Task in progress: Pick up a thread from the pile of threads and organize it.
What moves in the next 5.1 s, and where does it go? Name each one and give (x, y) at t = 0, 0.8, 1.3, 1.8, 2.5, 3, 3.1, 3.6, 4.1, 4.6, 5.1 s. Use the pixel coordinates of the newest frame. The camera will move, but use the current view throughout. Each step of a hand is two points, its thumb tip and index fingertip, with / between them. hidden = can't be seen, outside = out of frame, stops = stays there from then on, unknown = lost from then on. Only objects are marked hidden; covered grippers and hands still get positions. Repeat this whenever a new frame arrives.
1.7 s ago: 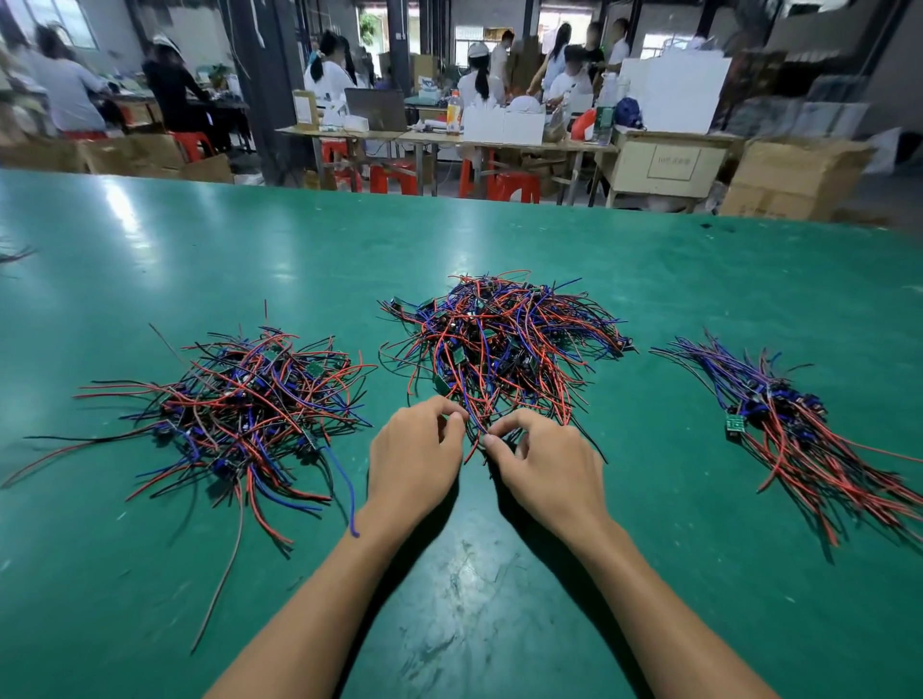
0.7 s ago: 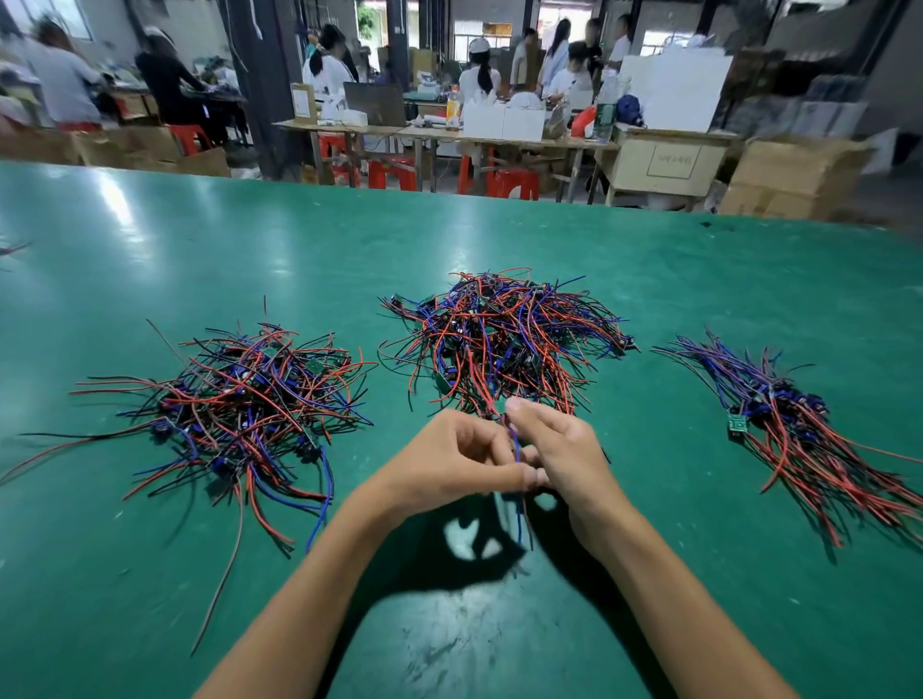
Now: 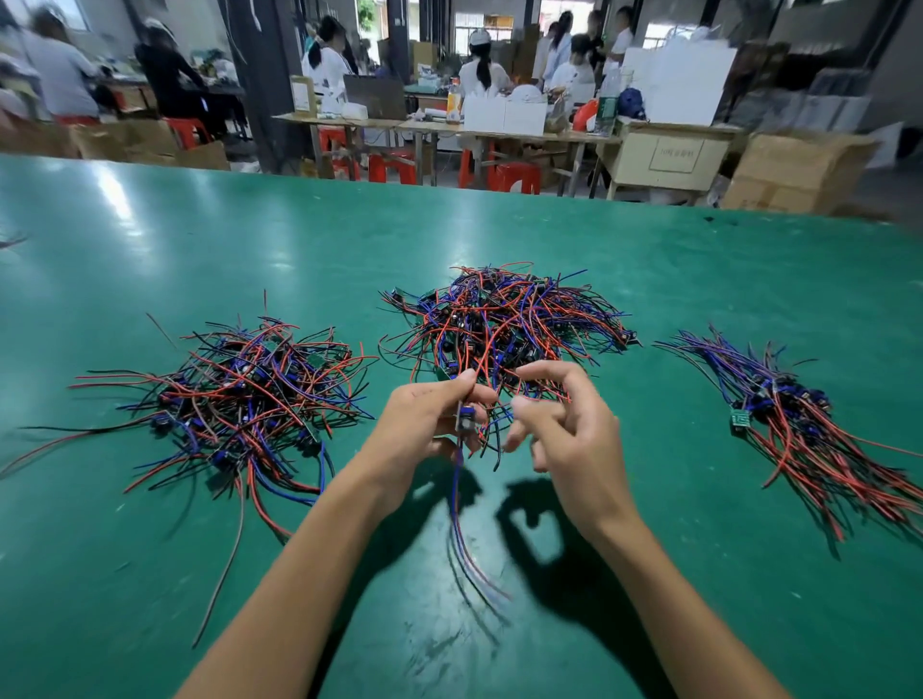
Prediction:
small circuit board with red, black and blue wires: (464, 418) (489, 453) (490, 465) (505, 492) (499, 438) (493, 383) (506, 383) (547, 393) (509, 445) (509, 458) (529, 502)
left hand: (479, 369)/(500, 400) (509, 417)/(526, 432) (510, 439)/(518, 447) (533, 468)/(531, 484) (515, 408)/(527, 417) (466, 362)/(451, 352) (471, 366)/(447, 355) (484, 372)/(489, 368) (511, 421)/(519, 421) (514, 430)/(524, 443) (546, 485)/(544, 500)
right hand: (515, 398)/(516, 379) (510, 400)/(492, 399) (516, 410)/(488, 426) (559, 401)/(547, 405) (587, 376)/(550, 377) (508, 392)/(500, 396) (518, 381)/(507, 392) (550, 371)/(529, 387) (519, 393)/(500, 397) (519, 407)/(493, 419) (596, 396)/(590, 397)

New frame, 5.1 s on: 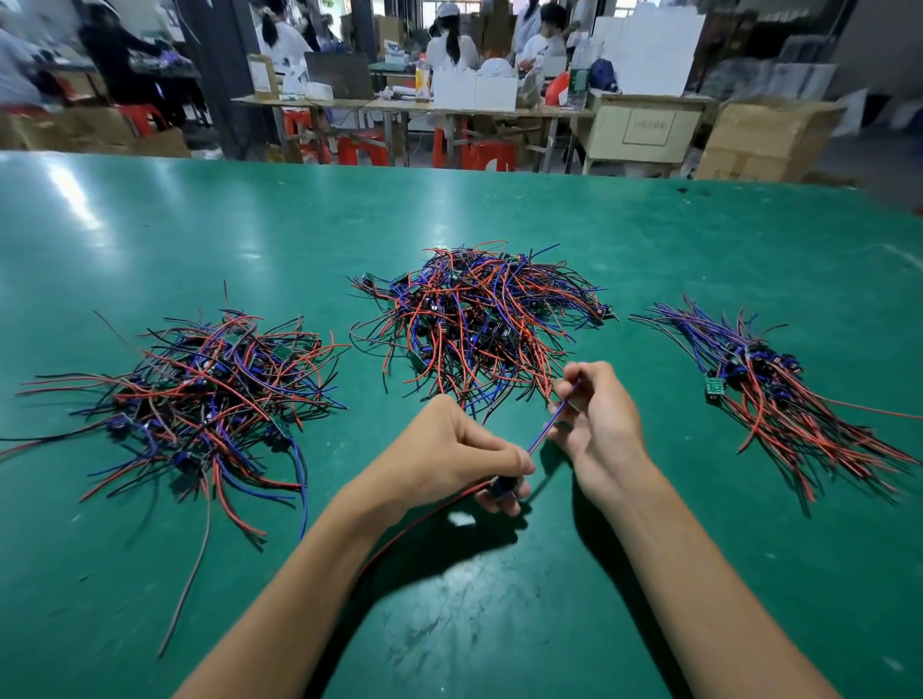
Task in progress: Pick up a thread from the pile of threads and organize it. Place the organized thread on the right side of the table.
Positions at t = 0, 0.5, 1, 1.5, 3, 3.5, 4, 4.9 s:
small circuit board with red, black and blue wires: (503, 484) (481, 437) (625, 392) (719, 344) stops
small circuit board with red, black and blue wires: hidden hidden hidden hidden (478, 388) (480, 384) (494, 375) (206, 343)
left hand: (523, 465)/(522, 481) (493, 401)/(506, 414) (505, 430)/(509, 427) (493, 411)/(498, 402) (478, 366)/(498, 378) (466, 371)/(474, 361) (469, 368)/(471, 367) (234, 307)/(210, 307)
right hand: (571, 373)/(565, 374) (512, 361)/(485, 383) (659, 346)/(633, 342) (680, 336)/(721, 340) (469, 400)/(478, 385) (497, 360)/(508, 365) (512, 355)/(511, 362) (513, 387)/(510, 378)

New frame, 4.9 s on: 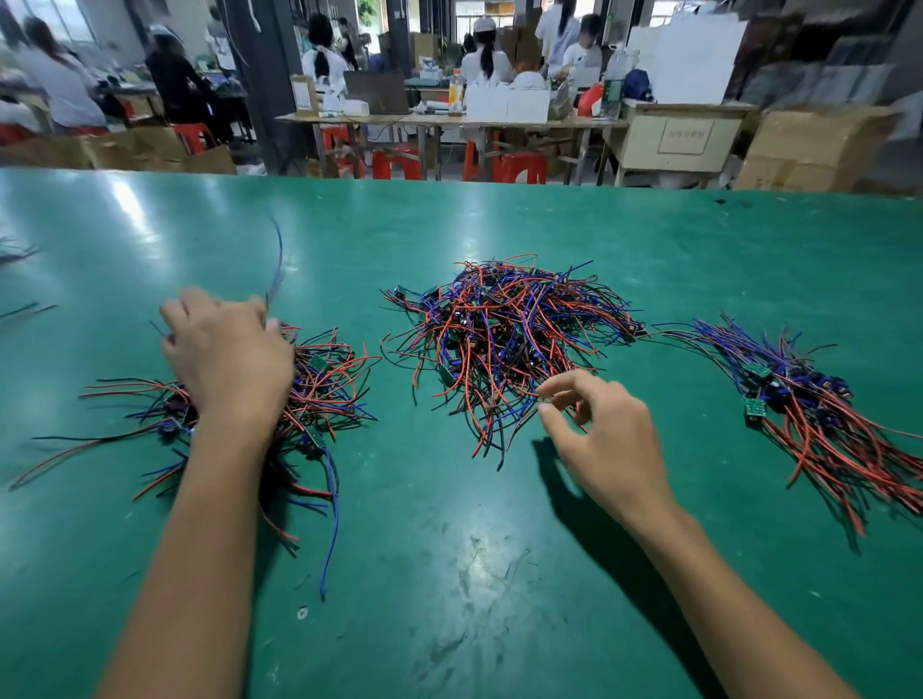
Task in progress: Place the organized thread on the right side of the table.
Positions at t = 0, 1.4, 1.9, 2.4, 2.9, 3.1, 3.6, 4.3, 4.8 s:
small circuit board with red and blue wires: hidden (544, 379) (517, 391) (259, 302) (154, 439) stops
small circuit board with red, black and blue wires: hidden hidden hidden hidden hidden (436, 382) (513, 359) (548, 381) (531, 394)
left hand: (275, 320)/(253, 319) (525, 449)/(520, 456) (510, 375)/(526, 400) (313, 303)/(313, 271) (433, 393)/(459, 361) (434, 380)/(439, 372) (520, 373)/(515, 343) (513, 386)/(519, 354) (533, 393)/(543, 386)
right hand: (541, 404)/(538, 394) (557, 366)/(511, 385) (524, 393)/(510, 362) (513, 402)/(521, 357) (516, 417)/(508, 391) (519, 418)/(509, 395) (536, 368)/(503, 370) (574, 352)/(572, 363) (548, 369)/(538, 369)

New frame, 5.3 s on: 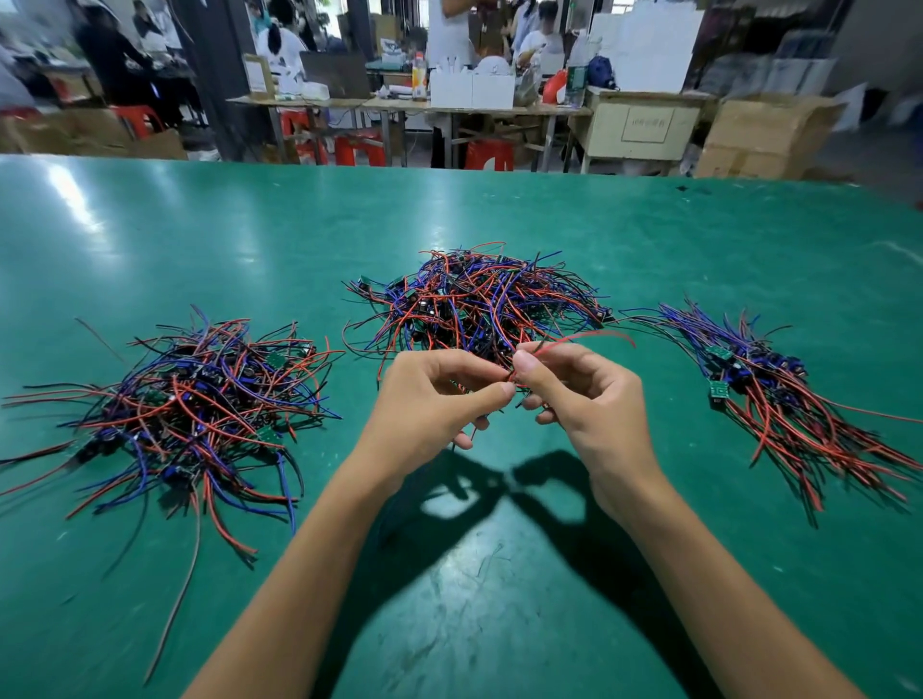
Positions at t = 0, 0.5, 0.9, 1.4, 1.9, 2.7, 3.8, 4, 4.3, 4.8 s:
small circuit board with red, black and blue wires: (506, 383) (518, 390) (510, 394) (503, 401) (506, 428) (503, 472) (512, 358) (539, 350) (543, 371) (528, 417)
left hand: (510, 388)/(508, 385) (518, 385)/(520, 389) (512, 384)/(517, 397) (514, 394)/(510, 407) (525, 422)/(519, 435) (531, 449)/(519, 464) (489, 336)/(480, 359) (517, 362)/(494, 345) (500, 343)/(507, 340) (522, 406)/(542, 403)
right hand: (518, 356)/(521, 355) (530, 367)/(527, 353) (517, 361)/(497, 369) (526, 369)/(496, 379) (547, 384)/(512, 388) (615, 349)/(595, 355) (541, 345)/(536, 358) (551, 342)/(537, 349) (546, 348)/(541, 358) (525, 366)/(517, 374)

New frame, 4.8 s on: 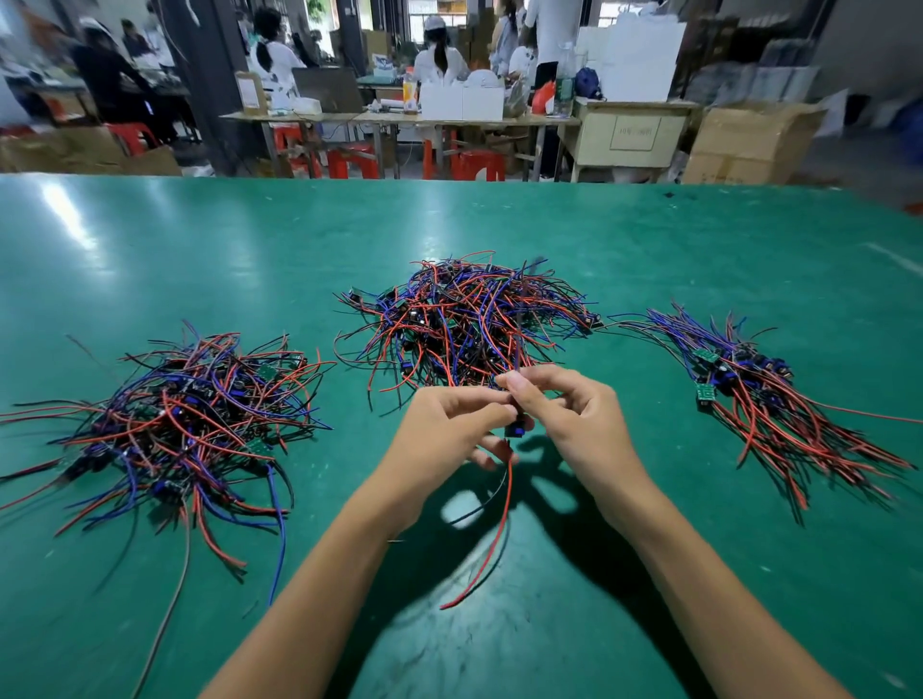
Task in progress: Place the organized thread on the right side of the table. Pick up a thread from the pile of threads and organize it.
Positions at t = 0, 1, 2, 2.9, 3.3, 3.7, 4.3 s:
small circuit board with red, black and blue wires: (515, 424) (520, 499) (715, 353) hidden hidden hidden hidden
small circuit board with red, black and blue wires: hidden hidden hidden (475, 399) (457, 410) (465, 409) (510, 391)
left hand: (509, 412)/(529, 409) (533, 472)/(537, 489) (457, 384)/(481, 382) (458, 369)/(481, 378) (458, 373)/(469, 393) (464, 386)/(473, 420) (498, 402)/(510, 438)
right hand: (511, 373)/(504, 381) (557, 388)/(556, 386) (665, 343)/(713, 332) (487, 386)/(495, 407) (452, 435)/(471, 455) (516, 378)/(480, 402) (507, 372)/(486, 375)

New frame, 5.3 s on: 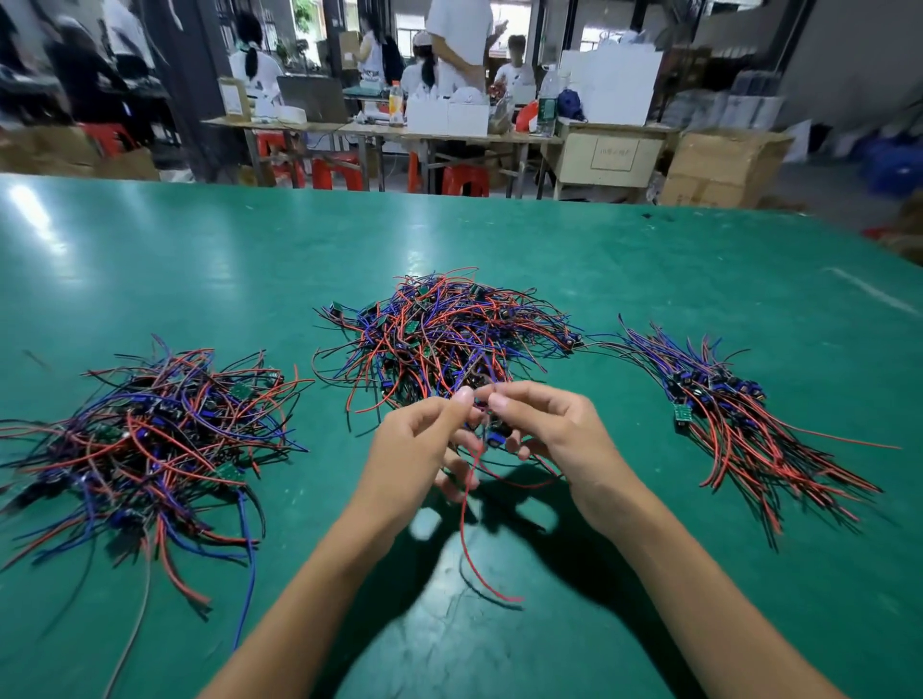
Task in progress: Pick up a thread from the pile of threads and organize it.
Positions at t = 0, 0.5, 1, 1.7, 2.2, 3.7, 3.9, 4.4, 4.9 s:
small circuit board with red, black and blue wires: (496, 434) (501, 437) (506, 422) (537, 392) (513, 398) (500, 445) (492, 451) (486, 452) (479, 445)
left hand: (471, 392)/(488, 422) (458, 413)/(447, 361) (493, 431)/(499, 392) (513, 427)/(510, 428) (491, 412)/(498, 404) (491, 422)/(505, 421) (494, 425)/(500, 430) (487, 421)/(497, 428) (486, 418)/(493, 414)
right hand: (487, 400)/(475, 398) (489, 401)/(481, 407) (503, 387)/(487, 382) (540, 360)/(537, 355) (523, 364)/(515, 358) (499, 397)/(503, 404) (494, 401)/(502, 414) (492, 409)/(493, 414) (491, 397)/(483, 399)

